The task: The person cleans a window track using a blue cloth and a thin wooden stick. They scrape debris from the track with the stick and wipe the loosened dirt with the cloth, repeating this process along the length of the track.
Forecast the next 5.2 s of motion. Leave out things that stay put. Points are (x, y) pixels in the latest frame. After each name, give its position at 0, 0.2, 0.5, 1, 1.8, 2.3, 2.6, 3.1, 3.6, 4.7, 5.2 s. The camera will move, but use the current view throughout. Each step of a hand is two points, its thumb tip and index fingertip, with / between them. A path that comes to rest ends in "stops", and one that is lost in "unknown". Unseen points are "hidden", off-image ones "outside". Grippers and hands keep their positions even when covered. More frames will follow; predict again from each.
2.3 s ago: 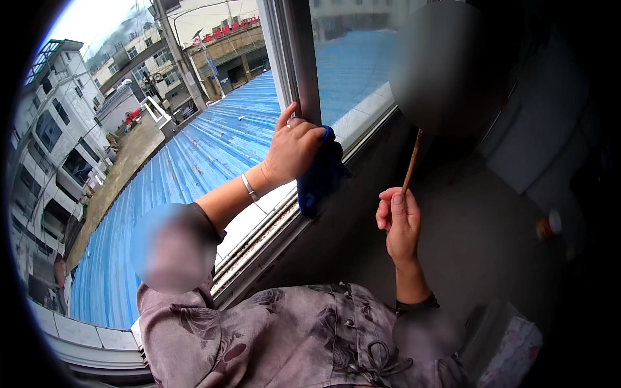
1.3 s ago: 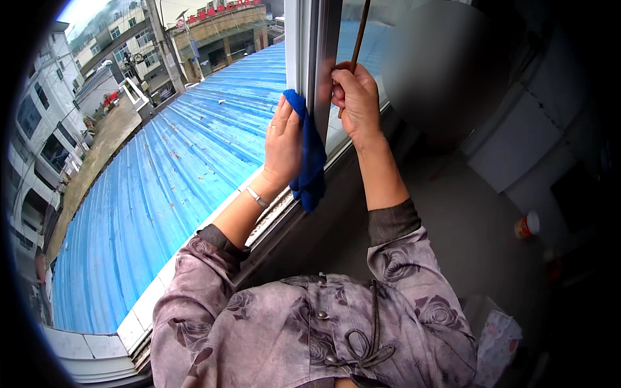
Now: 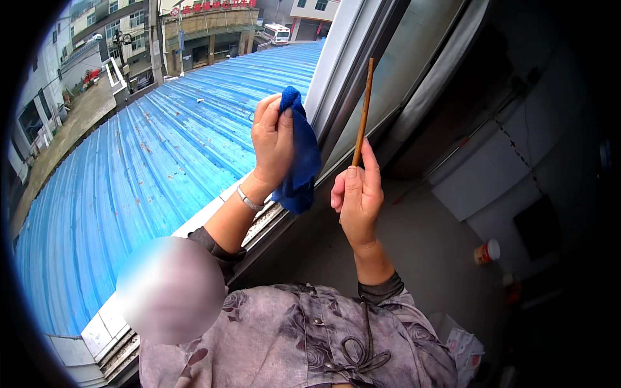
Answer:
blue cloth: (300, 155) (303, 122) (299, 167) (306, 127) (286, 167) (258, 200) (236, 223) (313, 156) (240, 207) (175, 269) (203, 250)
thin wooden stick: (363, 126) (366, 138) (371, 156) (381, 163) (382, 179) (356, 186) (374, 206) (398, 232) (385, 214) (309, 204) (301, 206)
left hand: (289, 106)/(290, 96) (308, 44)/(310, 38) (302, 119)/(302, 122) (310, 126)/(309, 107) (292, 179)/(302, 167) (278, 189)/(282, 185) (245, 198)/(248, 194) (318, 147)/(318, 146) (241, 214)/(246, 209) (155, 265)/(153, 254) (196, 241)/(194, 227)
right hand: (351, 170)/(362, 139) (352, 178)/(364, 149) (360, 181)/(368, 158) (370, 186)/(377, 164) (372, 199)/(376, 179) (349, 210)/(351, 192) (367, 224)/(369, 211) (388, 247)/(394, 236) (378, 225)/(382, 215) (314, 207)/(316, 204) (303, 212)/(302, 210)

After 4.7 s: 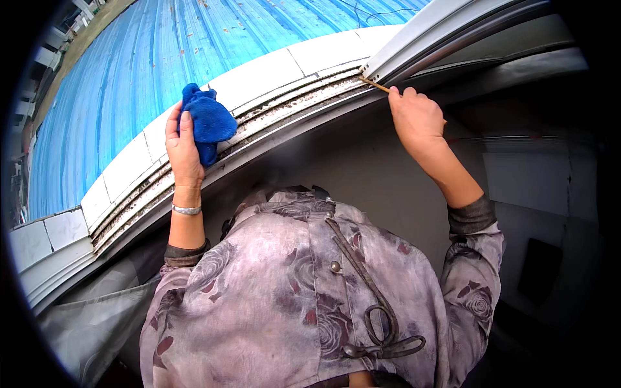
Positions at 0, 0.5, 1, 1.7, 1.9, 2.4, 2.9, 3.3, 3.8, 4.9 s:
blue cloth: (207, 121) (251, 101) (255, 100) (339, 134) (343, 155) (280, 171) (225, 173) (221, 165) (224, 168) (221, 138)
thin wooden stick: (396, 94) (391, 92) (397, 93) (343, 111) (357, 136) (390, 88) (348, 117) (344, 115) (331, 117) (363, 100)
left hand: (184, 114)/(185, 100) (246, 89)/(249, 72) (250, 87)/(248, 73) (334, 109)/(336, 106) (355, 126)/(355, 116) (269, 150)/(257, 122) (205, 157)/(205, 130) (196, 140)/(211, 124) (202, 145)/(214, 128) (226, 149)/(213, 115)
right hand: (400, 100)/(403, 98) (392, 99)/(391, 96) (395, 99)/(396, 99) (334, 175)/(345, 164) (354, 149)/(360, 144) (390, 83)/(391, 92) (357, 113)/(352, 122) (350, 109)/(350, 125) (338, 109)/(338, 126) (365, 95)/(366, 110)

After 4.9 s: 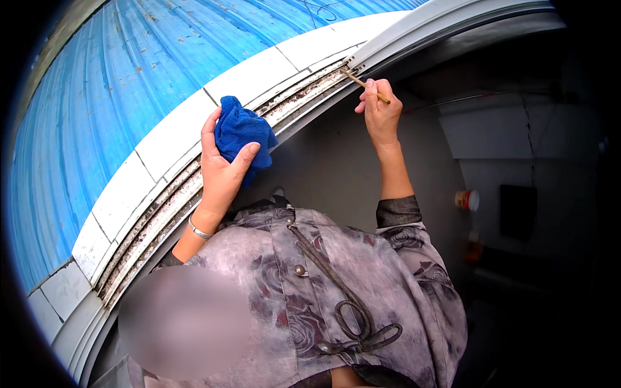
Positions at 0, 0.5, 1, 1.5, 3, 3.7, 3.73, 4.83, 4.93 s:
blue cloth: (244, 136) (248, 139) (205, 159) (172, 181) (180, 181) (176, 182) (176, 182) (162, 191) (162, 189)
thin wooden stick: (366, 86) (383, 79) (335, 111) (335, 110) (328, 114) (289, 123) (290, 121) (298, 111) (301, 110)
left hand: (254, 145)/(227, 115) (250, 137)/(228, 111) (201, 160)/(176, 133) (165, 184)/(139, 161) (176, 182)/(152, 159) (173, 184)/(148, 160) (173, 184)/(149, 160) (158, 192)/(132, 172) (159, 191)/(134, 170)
right hand: (368, 82)/(368, 95) (392, 70)/(388, 84) (336, 110)/(341, 122) (339, 102)/(341, 115) (338, 104)/(337, 121) (291, 114)/(297, 128) (285, 118)/(294, 131) (285, 103)/(302, 120) (296, 103)/(310, 119)

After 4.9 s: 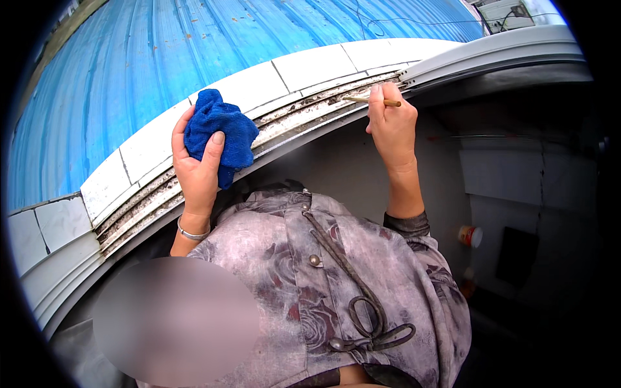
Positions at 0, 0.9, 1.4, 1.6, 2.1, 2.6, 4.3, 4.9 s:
blue cloth: (221, 134) (192, 138) (252, 174) (218, 184) (219, 207) (206, 213) (212, 211) (216, 212)
thin wooden stick: (373, 100) (376, 102) (263, 129) (213, 143) (205, 169) (188, 179) (192, 179) (195, 181)
left hand: (220, 134)/(196, 108) (185, 139)/(161, 117) (208, 127)/(238, 120) (180, 152)/(203, 147) (197, 191)/(199, 176) (190, 198)/(183, 182) (180, 202)/(193, 185) (193, 202)/(199, 187)
right hand: (370, 92)/(378, 109) (376, 90)/(383, 110) (304, 132)/(285, 118) (337, 100)/(315, 106) (315, 100)/(309, 103) (315, 96)/(307, 101) (320, 98)/(311, 99) (317, 109)/(308, 110)

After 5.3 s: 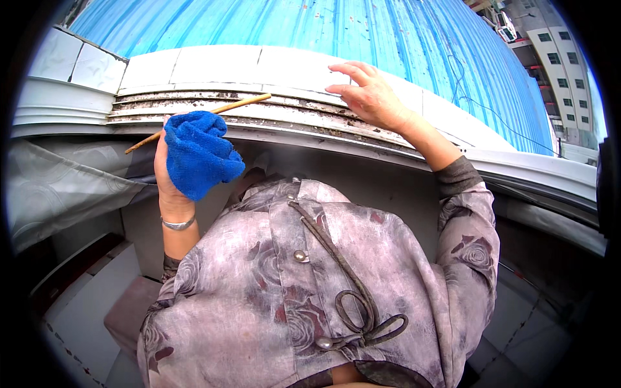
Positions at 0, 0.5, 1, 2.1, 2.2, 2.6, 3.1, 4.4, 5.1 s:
blue cloth: (201, 153) (243, 132) (165, 164) (144, 164) (144, 163) (143, 164) (144, 164) (139, 167) (136, 167)
thin wooden stick: (198, 116) (240, 71) (117, 77) (105, 76) (102, 82) (100, 87) (108, 93) (127, 69) (114, 78)
left hand: (172, 122)/(200, 118) (210, 97)/(242, 91) (137, 149)/(154, 138) (119, 152)/(135, 140) (119, 151)/(135, 139) (118, 153)/(133, 142) (119, 152)/(134, 141) (114, 157)/(129, 145) (112, 158)/(126, 146)
right hand: (345, 98)/(327, 86) (270, 64)/(259, 72) (105, 82)/(120, 76) (93, 90)/(109, 79) (91, 93)/(106, 82) (90, 98)/(101, 87) (99, 106)/(110, 94) (112, 84)/(124, 82) (101, 97)/(115, 90)

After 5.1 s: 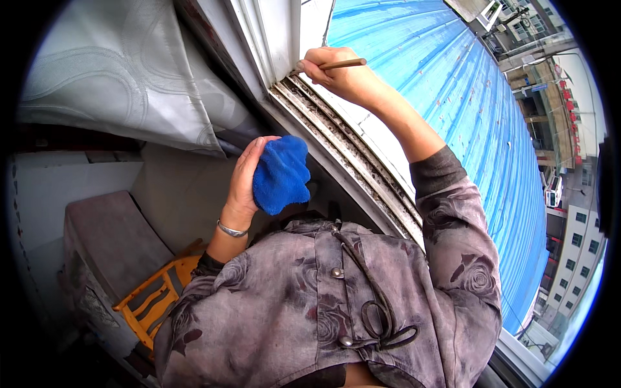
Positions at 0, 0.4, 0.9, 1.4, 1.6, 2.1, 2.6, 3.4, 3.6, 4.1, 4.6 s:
blue cloth: (281, 175) (287, 173) (285, 172) (282, 168) (286, 169) (297, 172) (330, 193) (312, 193) (302, 190) (323, 197) (309, 191)
thin wooden stick: (329, 66) (399, 148) (369, 107) (362, 103) (400, 137) (415, 174) (435, 197) (345, 69) (370, 84) (445, 179) (378, 99)
right hand: (300, 67)/(316, 75) (372, 137)/(387, 142) (341, 103)/(355, 111) (337, 99)/(352, 104) (372, 129)/(385, 135) (393, 163)/(407, 167) (414, 185)/(421, 187) (319, 67)/(318, 75) (343, 79)/(340, 89) (423, 171)/(422, 180) (353, 94)/(353, 103)

